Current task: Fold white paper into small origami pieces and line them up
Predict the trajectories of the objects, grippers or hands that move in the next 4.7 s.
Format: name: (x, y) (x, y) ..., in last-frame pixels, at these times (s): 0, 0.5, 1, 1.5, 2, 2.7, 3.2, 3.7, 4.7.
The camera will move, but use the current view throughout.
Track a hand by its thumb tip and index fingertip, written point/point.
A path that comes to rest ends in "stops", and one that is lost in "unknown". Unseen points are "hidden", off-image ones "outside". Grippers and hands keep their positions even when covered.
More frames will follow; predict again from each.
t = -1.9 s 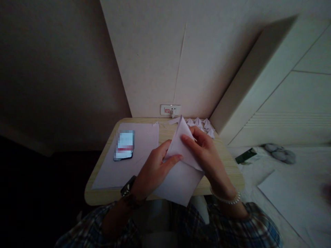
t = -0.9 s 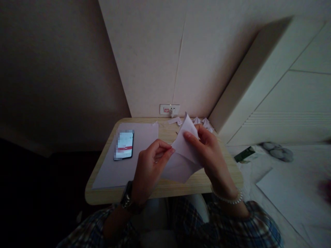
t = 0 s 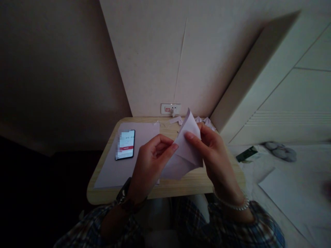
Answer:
white sheet of paper with a diagonal fold: (185, 150) (187, 150) (190, 149) (190, 150) (190, 150) (190, 155) (191, 154) (192, 153) (184, 162)
left hand: (178, 145)/(174, 150) (177, 146)/(179, 149) (178, 146)/(183, 147) (179, 149)/(183, 153) (180, 149)/(184, 153) (179, 151)/(185, 153) (180, 152)/(185, 151) (182, 147)/(185, 149) (172, 154)/(177, 156)
right hand: (184, 133)/(188, 137) (187, 133)/(189, 136) (190, 133)/(192, 135) (191, 135)/(194, 139) (192, 135)/(192, 139) (191, 137)/(192, 141) (191, 137)/(192, 140) (190, 138)/(196, 146) (181, 143)/(187, 151)

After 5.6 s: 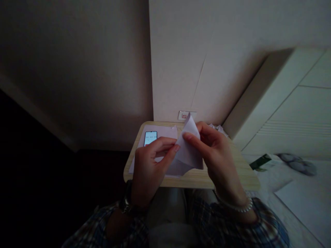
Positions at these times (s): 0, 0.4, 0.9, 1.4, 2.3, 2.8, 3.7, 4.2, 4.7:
white sheet of paper with a diagonal fold: (187, 152) (173, 163) (152, 169) (153, 172) (156, 170) (156, 170) (154, 172) (150, 176) (150, 176)
left hand: (177, 146)/(180, 145) (161, 156)/(165, 157) (141, 163)/(147, 165) (142, 166)/(148, 166) (143, 163)/(151, 159) (143, 164)/(151, 160) (144, 165)/(151, 163) stops
right hand: (184, 133)/(190, 142) (169, 142)/(176, 154) (145, 146)/(157, 159) (146, 146)/(157, 159) (148, 145)/(159, 158) (148, 145)/(159, 157) (147, 150)/(155, 159) (147, 147)/(148, 153) (149, 145)/(153, 154)

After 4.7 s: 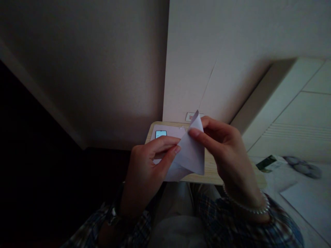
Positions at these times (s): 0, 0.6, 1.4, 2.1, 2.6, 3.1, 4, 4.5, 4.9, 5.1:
white sheet of paper with a diagonal fold: (188, 154) (187, 156) (185, 169) (185, 170) (186, 167) (179, 169) (166, 157) (160, 163) stops
left hand: (178, 147)/(185, 146) (177, 146)/(185, 144) (176, 147)/(183, 143) (177, 147)/(183, 143) (178, 146)/(182, 142) (175, 145)/(179, 145) (166, 136)/(169, 135) (162, 138)/(165, 137) stops
right hand: (190, 130)/(191, 137) (188, 131)/(192, 139) (188, 129)/(192, 138) (187, 129)/(193, 140) (187, 128)/(194, 140) (184, 125)/(183, 130) (175, 112)/(176, 118) (170, 117)/(172, 122) (176, 114)/(175, 119) (176, 114)/(176, 120)

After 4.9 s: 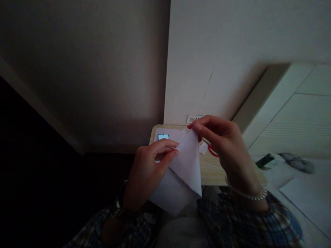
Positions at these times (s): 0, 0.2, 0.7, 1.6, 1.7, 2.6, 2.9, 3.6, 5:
white sheet of paper with a diagonal fold: (179, 175) (178, 176) (178, 176) (176, 164) (177, 165) (179, 170) (179, 170) (175, 165) (175, 167)
left hand: (179, 150)/(181, 147) (178, 150)/(180, 147) (178, 149)/(181, 147) (172, 142)/(173, 141) (172, 142)/(173, 142) (173, 143)/(174, 143) (174, 143)/(175, 143) (169, 140)/(170, 140) (168, 139)/(168, 139)
right hand: (192, 125)/(191, 130) (192, 125)/(192, 131) (193, 124)/(194, 132) (184, 143)/(188, 150) (184, 143)/(189, 150) (186, 143)/(192, 151) (186, 142)/(192, 151) (188, 142)/(185, 150) (186, 146)/(189, 158)

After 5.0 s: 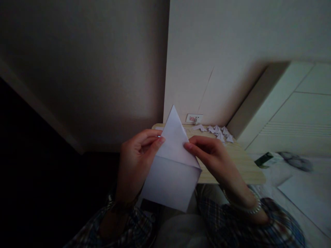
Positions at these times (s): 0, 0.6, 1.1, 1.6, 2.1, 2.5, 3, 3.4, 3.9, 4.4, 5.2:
white sheet of paper with a diagonal fold: (172, 165) (172, 166) (169, 154) (170, 158) (171, 163) (166, 151) (167, 158) (168, 159) (169, 160) stops
left hand: (165, 137)/(166, 137) (165, 137)/(166, 137) (161, 135)/(161, 135) (162, 135)/(161, 135) (161, 135)/(160, 133) (156, 134)/(155, 131) stops
right hand: (183, 144)/(187, 155) (184, 143)/(187, 155) (184, 150)/(185, 160) (186, 149)/(187, 159) (187, 149)/(187, 158) (189, 153)/(186, 160) (190, 153)/(190, 163) (190, 152)/(193, 165) stops

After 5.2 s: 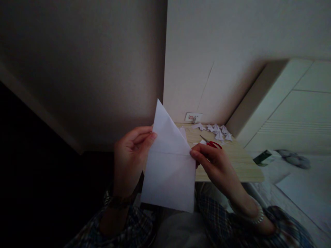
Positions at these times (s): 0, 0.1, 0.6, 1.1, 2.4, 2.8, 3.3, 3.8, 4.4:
white sheet of paper with a diagonal fold: (168, 161) (168, 161) (168, 156) (170, 157) (179, 150) (175, 126) (179, 134) stops
left hand: (157, 133)/(155, 131) (157, 133)/(156, 131) (159, 134)/(159, 133) (161, 135)/(161, 135) (153, 133)/(159, 132) (186, 142)/(182, 125) (170, 135)/(173, 132) (163, 133)/(164, 127) (161, 133)/(163, 126)
right hand: (189, 150)/(194, 165) (190, 150)/(194, 165) (184, 151)/(180, 151) (186, 145)/(187, 152) (195, 139)/(196, 146) (186, 141)/(180, 137) (196, 146)/(189, 137) (216, 130)/(213, 125) (221, 131)/(217, 126)

